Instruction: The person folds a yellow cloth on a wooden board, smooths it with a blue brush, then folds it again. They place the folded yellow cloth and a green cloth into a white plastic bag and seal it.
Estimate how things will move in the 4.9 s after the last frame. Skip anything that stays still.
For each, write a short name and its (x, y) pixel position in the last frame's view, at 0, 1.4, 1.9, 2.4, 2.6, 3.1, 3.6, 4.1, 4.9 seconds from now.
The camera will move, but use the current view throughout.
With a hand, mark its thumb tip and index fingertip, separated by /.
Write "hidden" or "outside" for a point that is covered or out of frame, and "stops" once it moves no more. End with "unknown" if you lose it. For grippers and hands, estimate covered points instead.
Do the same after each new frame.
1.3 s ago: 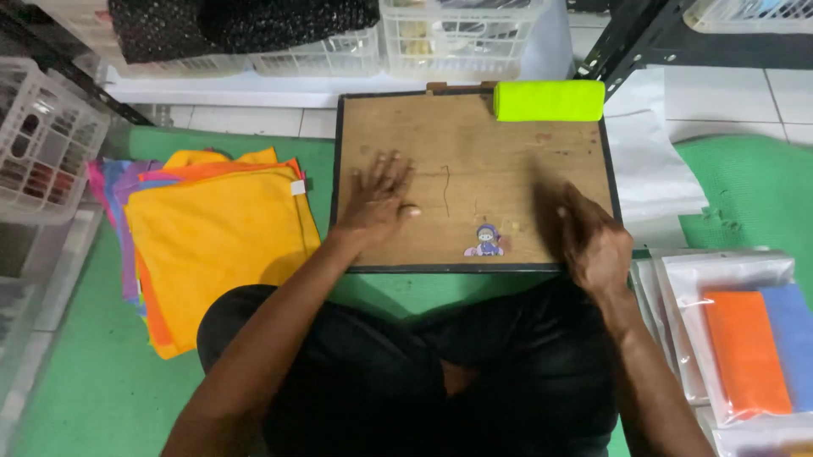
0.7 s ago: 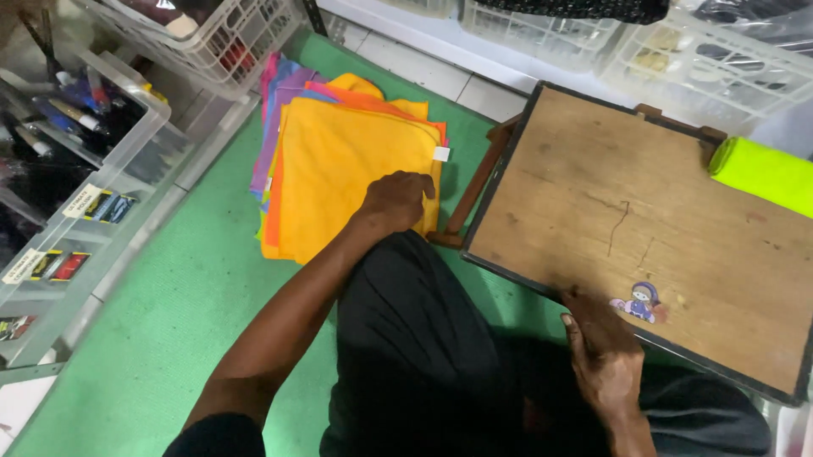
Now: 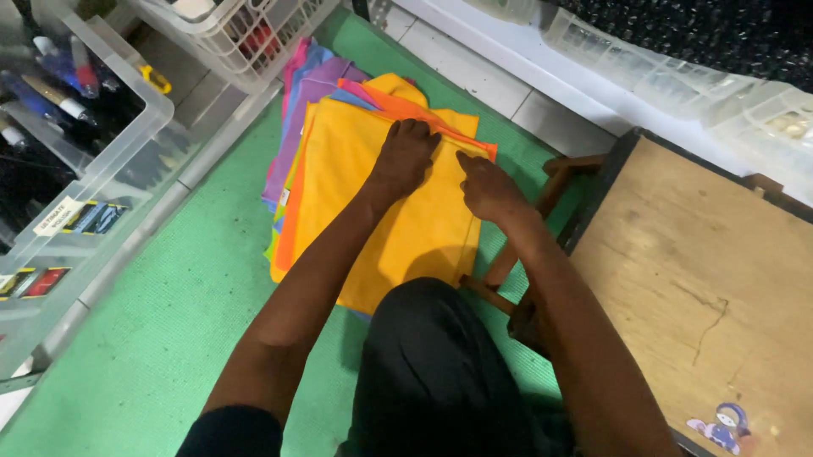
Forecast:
yellow cloth: (387, 209) outside outside hidden outside outside outside outside outside
left hand: (426, 162)/(436, 140) outside unknown
right hand: (464, 184)/(458, 155) outside outside outside outside outside outside outside outside

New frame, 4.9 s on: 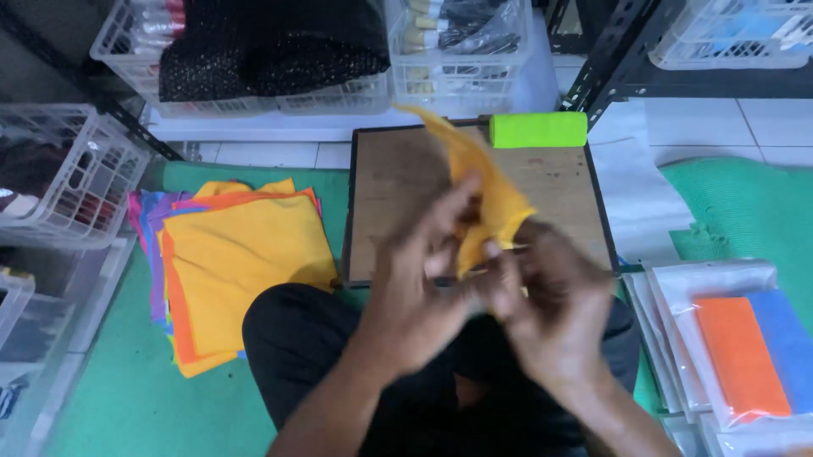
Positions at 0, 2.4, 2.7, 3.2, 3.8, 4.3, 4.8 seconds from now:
yellow cloth: (485, 197) (518, 296) (522, 320) (505, 297) (467, 213) (474, 214) (480, 217)
left hand: (507, 289)/(478, 184) (426, 387)/(439, 294) (455, 339)/(468, 310) (374, 261)/(376, 260) (385, 166)/(383, 156) (440, 201)/(433, 166) (441, 201)/(434, 166)

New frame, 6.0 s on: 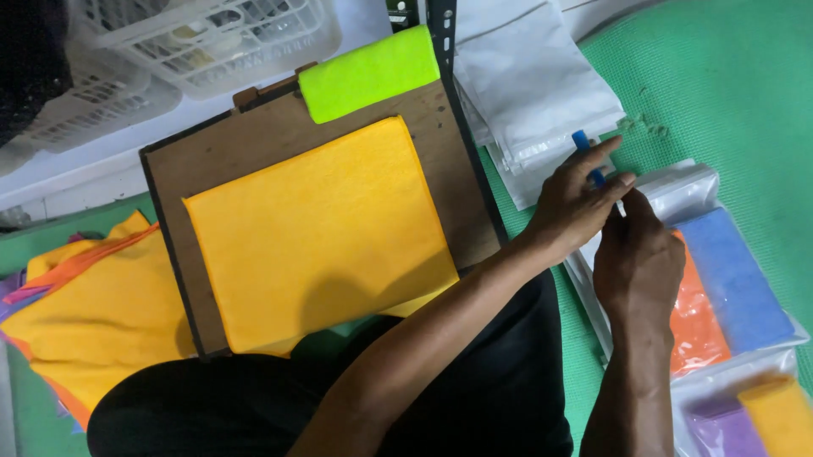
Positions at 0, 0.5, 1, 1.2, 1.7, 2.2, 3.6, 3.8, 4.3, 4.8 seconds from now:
blue brush: (597, 175) (326, 232) (275, 196) (423, 148) (399, 156) (307, 189) (410, 165) (245, 207) (220, 199) (466, 151)
left hand: (630, 181)/(617, 142) (271, 251)/(271, 217) (234, 228)/(211, 192) (233, 229)/(202, 193) (220, 230)/(197, 194) (222, 230)/(201, 196) (222, 227)/(199, 191) (233, 226)/(203, 190) (233, 230)/(199, 189) (234, 223)/(189, 191)
right hand: (611, 213)/(614, 205) (336, 257)/(329, 245) (307, 226)/(282, 193) (413, 174)/(418, 154) (414, 198)/(407, 185) (333, 213)/(340, 202) (410, 198)/(405, 172) (261, 233)/(255, 212) (235, 229)/(223, 199) (468, 184)/(458, 142)

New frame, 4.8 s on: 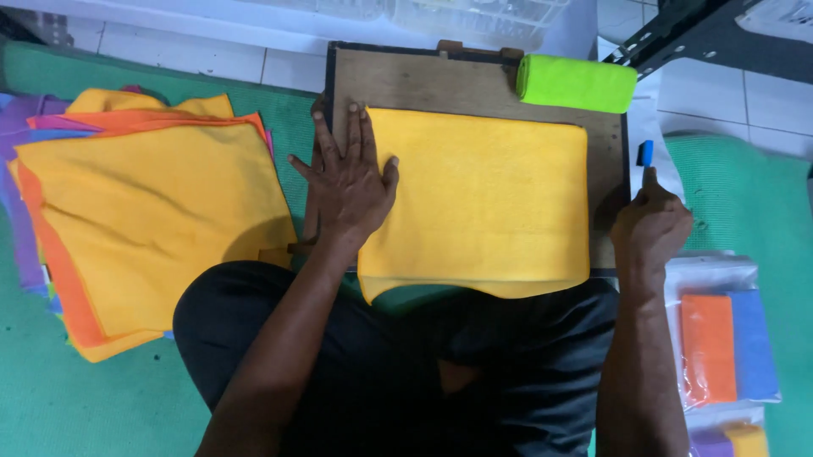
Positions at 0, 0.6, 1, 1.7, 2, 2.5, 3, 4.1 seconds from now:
yellow cloth: (475, 203) (475, 203) (475, 203) (495, 182) (500, 177) stops
blue brush: (649, 173) (541, 143) (596, 133) (647, 87) (631, 67) (531, 137) (445, 157) (432, 182)
left hand: (395, 159)/(361, 112) (388, 159)/(366, 111) (388, 132)/(372, 86) (396, 70)/(398, 68) (406, 79)/(408, 34) (419, 144)/(409, 99) (412, 144)/(411, 102) (406, 166)/(408, 118)
right hand: (638, 198)/(643, 163) (557, 168)/(551, 150) (578, 149)/(599, 148) (635, 115)/(638, 120) (600, 106)/(638, 81) (542, 165)/(536, 153) (466, 200)/(459, 161) (454, 228)/(442, 183)

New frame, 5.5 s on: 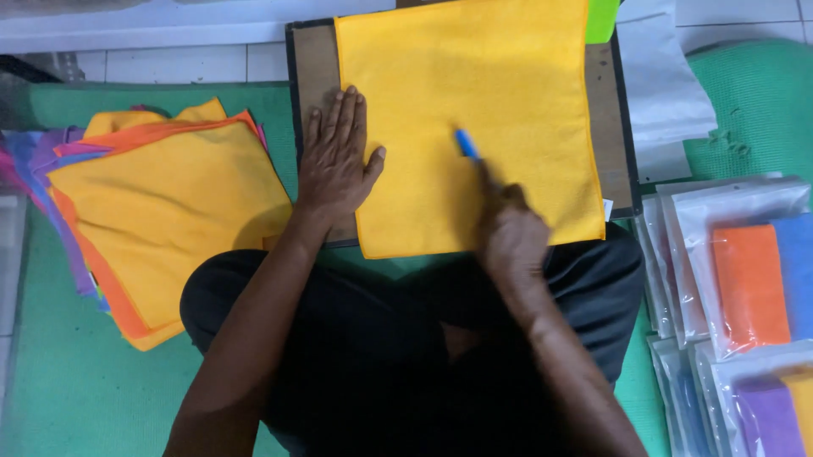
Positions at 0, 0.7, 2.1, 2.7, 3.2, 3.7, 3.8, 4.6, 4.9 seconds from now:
yellow cloth: (470, 124) (470, 124) (472, 115) (470, 104) stops
blue brush: (478, 161) (597, 186) (478, 122) (571, 155) (625, 177) (650, 223) (654, 219) (377, 80) outside
left hand: (380, 153)/(359, 101) (380, 156)/(366, 104) (384, 127)/(386, 83) (398, 171)/(392, 127) (395, 167)/(388, 121) (393, 169)/(383, 123) (393, 187)/(370, 136) (357, 251)/(351, 209) (358, 254)/(353, 214)
right hand: (501, 213)/(484, 172) (602, 235)/(598, 194) (493, 153)/(488, 124) (560, 199)/(557, 177) (614, 214)/(606, 199) (633, 264)/(638, 250) (646, 256)/(652, 224) (416, 86)/(380, 77) outside

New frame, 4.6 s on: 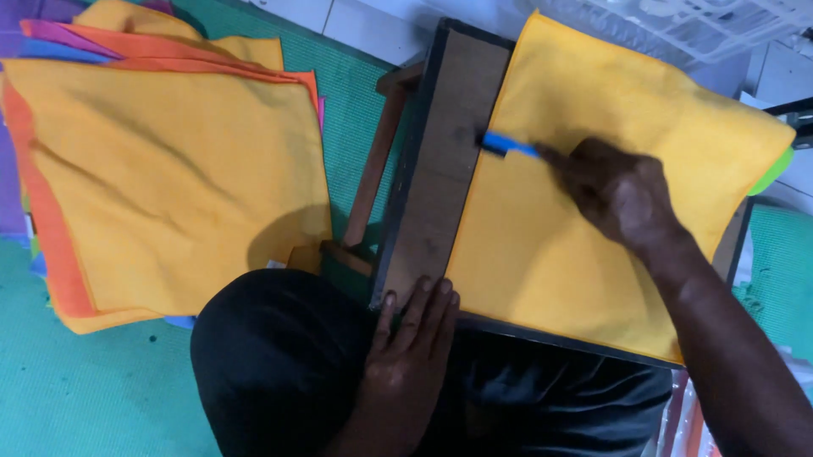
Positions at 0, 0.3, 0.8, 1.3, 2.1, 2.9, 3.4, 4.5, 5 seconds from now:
yellow cloth: (597, 197) (597, 197) (597, 197) (597, 197) (601, 187) outside (556, 318) (563, 262) (563, 262)
blue brush: (528, 150) (554, 31) (513, 173) (719, 198) (639, 312) (717, 264) (784, 221) (693, 236) (534, 205)
left hand: (444, 350)/(453, 298) (443, 354)/(453, 304) (442, 353)/(452, 299) (441, 312)/(459, 274) (493, 275)/(500, 269) unknown
right hand: (572, 178)/(539, 151) (591, 55)/(572, 39) (555, 194)/(527, 170) (687, 237)/(719, 206) (648, 334)/(650, 327) outside (793, 249)/(806, 241) (671, 273)/(660, 277) (547, 262)/(545, 232)

